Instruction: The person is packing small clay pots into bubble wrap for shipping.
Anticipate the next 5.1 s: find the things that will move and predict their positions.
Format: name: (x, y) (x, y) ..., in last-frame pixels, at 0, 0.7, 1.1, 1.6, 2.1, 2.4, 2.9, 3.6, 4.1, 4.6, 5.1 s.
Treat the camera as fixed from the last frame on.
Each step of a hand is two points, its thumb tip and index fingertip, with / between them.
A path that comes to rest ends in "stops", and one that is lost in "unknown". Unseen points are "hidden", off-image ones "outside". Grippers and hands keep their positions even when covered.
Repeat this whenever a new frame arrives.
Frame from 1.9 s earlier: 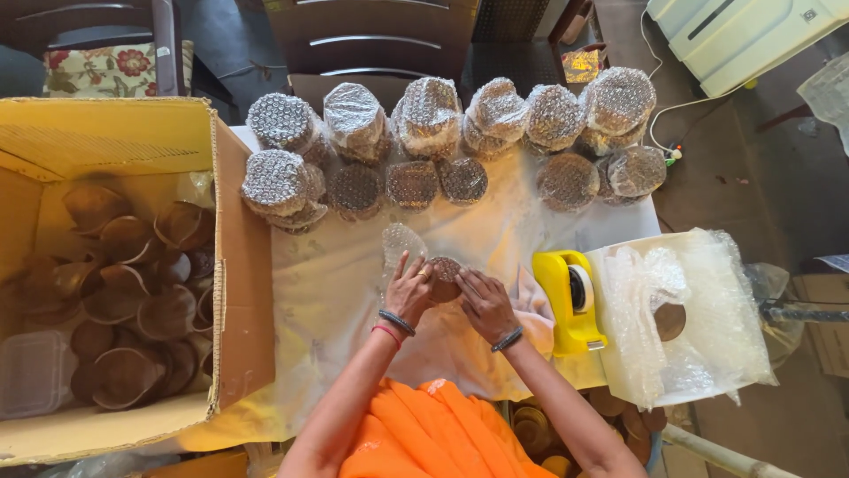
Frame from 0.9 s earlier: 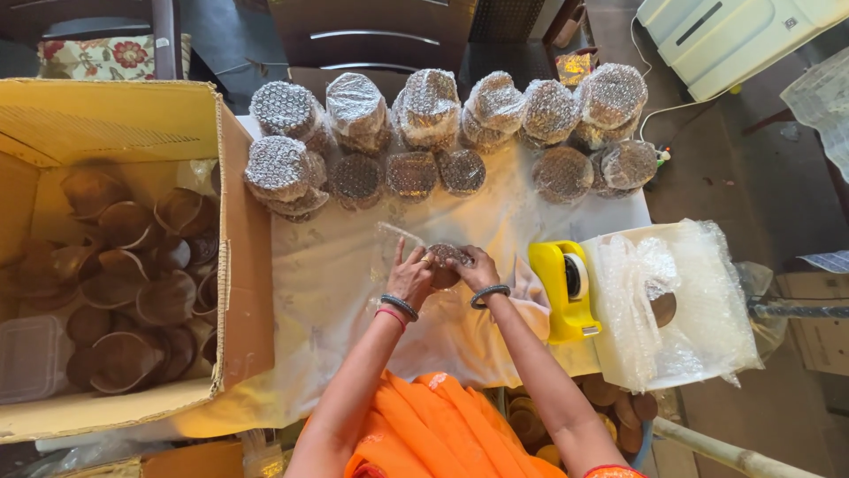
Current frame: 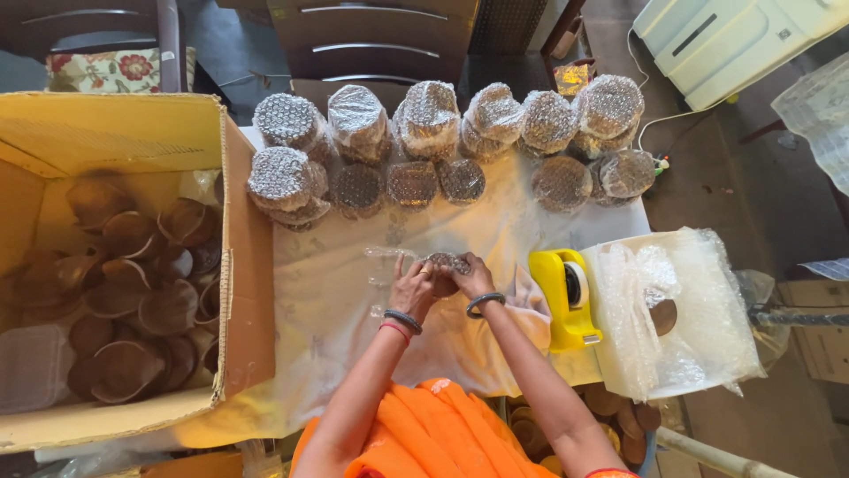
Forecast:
left hand: (433, 296)/(436, 268) (429, 288)/(432, 269) (430, 292)/(431, 263) (426, 291)/(427, 274) (434, 296)/(435, 291) (432, 269)/(442, 261) (434, 271)/(438, 268) (422, 291)/(408, 273) (410, 276)/(402, 274) (426, 263)/(419, 266) (424, 247)/(425, 237)
right hand: (442, 268)/(457, 259) (444, 262)/(454, 258) (440, 259)/(456, 256) (441, 258)/(456, 253) (440, 259)/(455, 253) (445, 260)/(453, 259) (448, 278)/(455, 258) (443, 276)/(439, 257) stops

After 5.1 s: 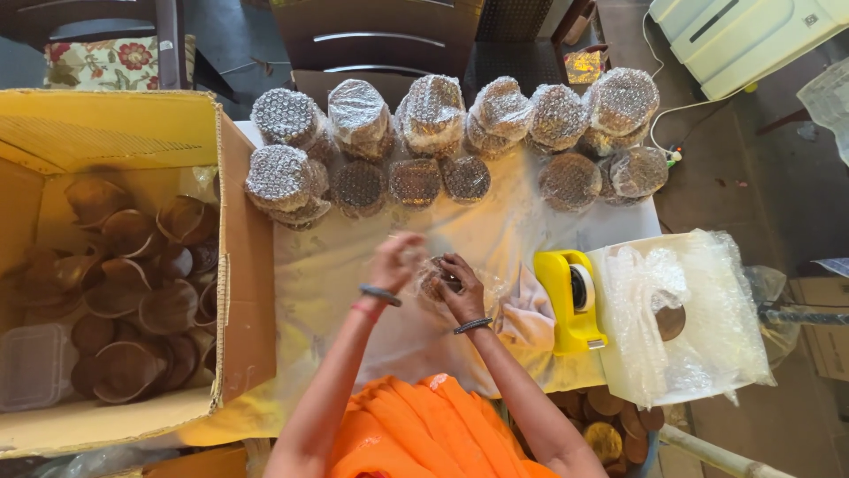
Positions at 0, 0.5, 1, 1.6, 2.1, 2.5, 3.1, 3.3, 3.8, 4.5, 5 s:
left hand: (422, 250)/(423, 240) (387, 269)/(359, 240) (403, 259)/(414, 212) (408, 267)/(414, 260) (399, 271)/(405, 243) (403, 277)/(399, 273) (440, 297)/(442, 271) (439, 313)/(444, 277) (429, 294)/(416, 266) (424, 268)/(401, 277) (436, 307)/(439, 279)
right hand: (435, 280)/(441, 263) (435, 281)/(441, 262) (435, 282)/(441, 261) (432, 280)/(440, 259) (435, 284)/(434, 269) (434, 283)/(436, 269) (439, 277)/(452, 254) (450, 280)/(449, 255) (447, 265)/(446, 262) (430, 281)/(446, 255) (438, 285)/(443, 263)

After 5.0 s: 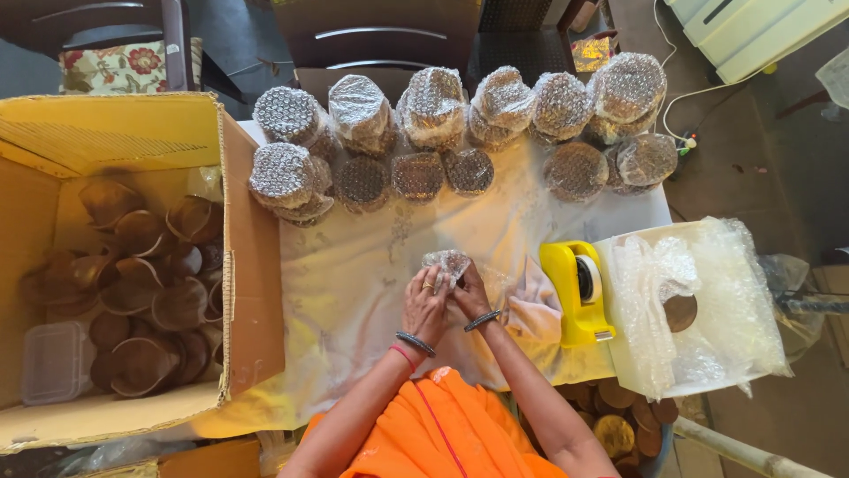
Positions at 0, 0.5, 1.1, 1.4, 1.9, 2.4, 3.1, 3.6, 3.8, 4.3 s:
left hand: (441, 302)/(444, 274) (441, 305)/(449, 283) (445, 297)/(456, 266) (445, 296)/(456, 266) (446, 297)/(454, 263) (445, 296)/(453, 271) (454, 296)/(451, 261) (450, 295)/(457, 259) (454, 295)/(455, 259) (464, 301)/(454, 260)
right hand: (445, 280)/(449, 258) (458, 272)/(461, 256) (481, 275)/(489, 257) (484, 285)/(491, 256) (473, 273)/(480, 244) (457, 278)/(454, 271) (458, 290)/(456, 280) (494, 294)/(499, 281) (473, 295)/(483, 271) (465, 284)/(464, 277)

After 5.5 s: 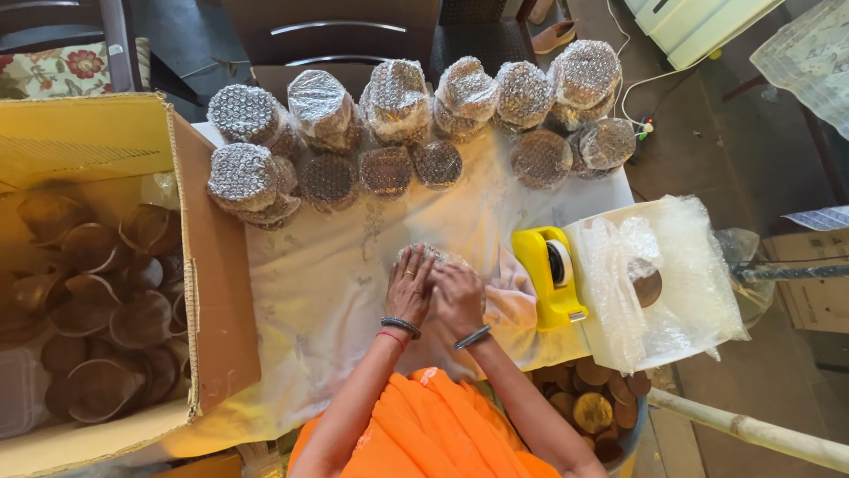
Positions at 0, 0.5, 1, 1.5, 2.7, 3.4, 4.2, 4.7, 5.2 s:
small brown clay pot: (421, 267) (419, 265) (419, 266) (421, 266) (424, 268) (423, 267) (419, 260) (418, 259) (424, 244)
clear bubble wrap sheet: (431, 264) (434, 262) (433, 265) (430, 266) (427, 265) (427, 265) (419, 259) (419, 256) (424, 241)
left hand: (429, 280)/(431, 250) (437, 278)/(427, 248) (435, 281)/(431, 252) (433, 285)/(428, 252) (436, 278)/(423, 244) (430, 279)/(407, 244) (427, 266)/(399, 252) (422, 270)/(403, 258) (419, 246)/(409, 228)
right hand: (437, 288)/(434, 273) (479, 264)/(475, 263) (451, 262)/(462, 252) (449, 291)/(441, 257) (439, 270)/(438, 265) (441, 262)/(445, 249) (425, 260)/(436, 242) (422, 263)/(437, 251) (431, 244)/(444, 247)

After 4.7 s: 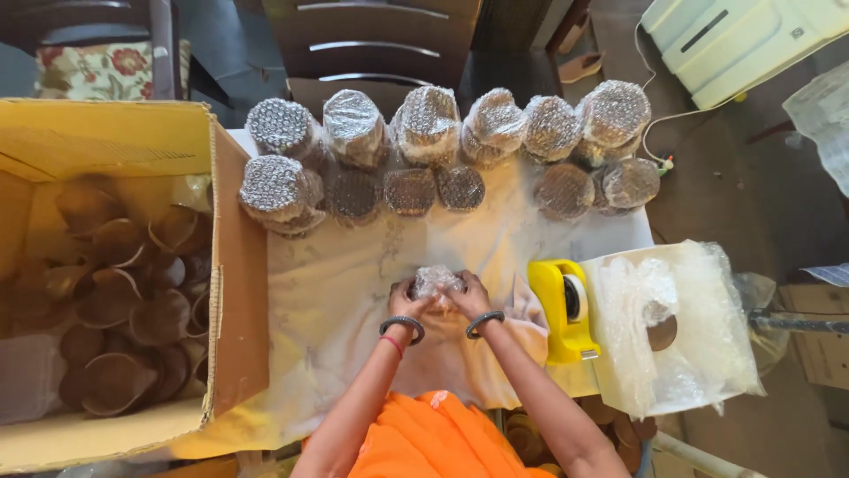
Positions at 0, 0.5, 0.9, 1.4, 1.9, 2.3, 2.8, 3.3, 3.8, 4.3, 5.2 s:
small brown clay pot: (432, 285) (440, 271) (439, 270) (437, 268) (441, 264) (443, 257) (443, 258) (440, 253) (436, 268) stops
clear bubble wrap sheet: (434, 283) (440, 268) (440, 269) (437, 267) (441, 262) (443, 255) (445, 257) (441, 253) (438, 267) stops
left hand: (435, 298)/(417, 282) (435, 272)/(426, 253) (438, 281)/(422, 249) (434, 276)/(421, 253) (436, 264)/(420, 239) (431, 257)/(422, 239) (438, 262)/(426, 239) (430, 256)/(426, 240) (432, 269)/(422, 247) (434, 276)/(422, 267) (436, 277)/(426, 265)
right hand: (436, 291)/(452, 279) (448, 275)/(460, 276) (439, 280)/(463, 252) (438, 282)/(450, 257) (439, 273)/(452, 256) (442, 265)/(460, 255) (449, 262)/(455, 256) (442, 257)/(455, 253) (443, 274)/(461, 284) (443, 273)/(455, 265) (441, 271)/(457, 271)

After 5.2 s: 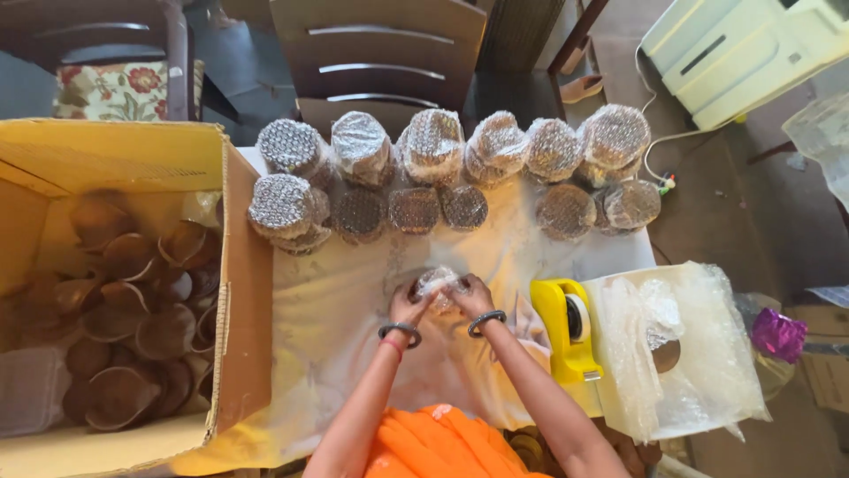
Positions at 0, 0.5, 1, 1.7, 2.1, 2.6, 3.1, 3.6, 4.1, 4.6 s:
right hand: (441, 286)/(457, 286) (468, 289)/(461, 279) (452, 286)/(458, 269) (446, 289)/(457, 282) (450, 299)/(459, 305) (463, 294)/(466, 292) (453, 294)/(460, 288) (451, 278)/(457, 285) (444, 284)/(462, 289) (456, 287)/(467, 286)

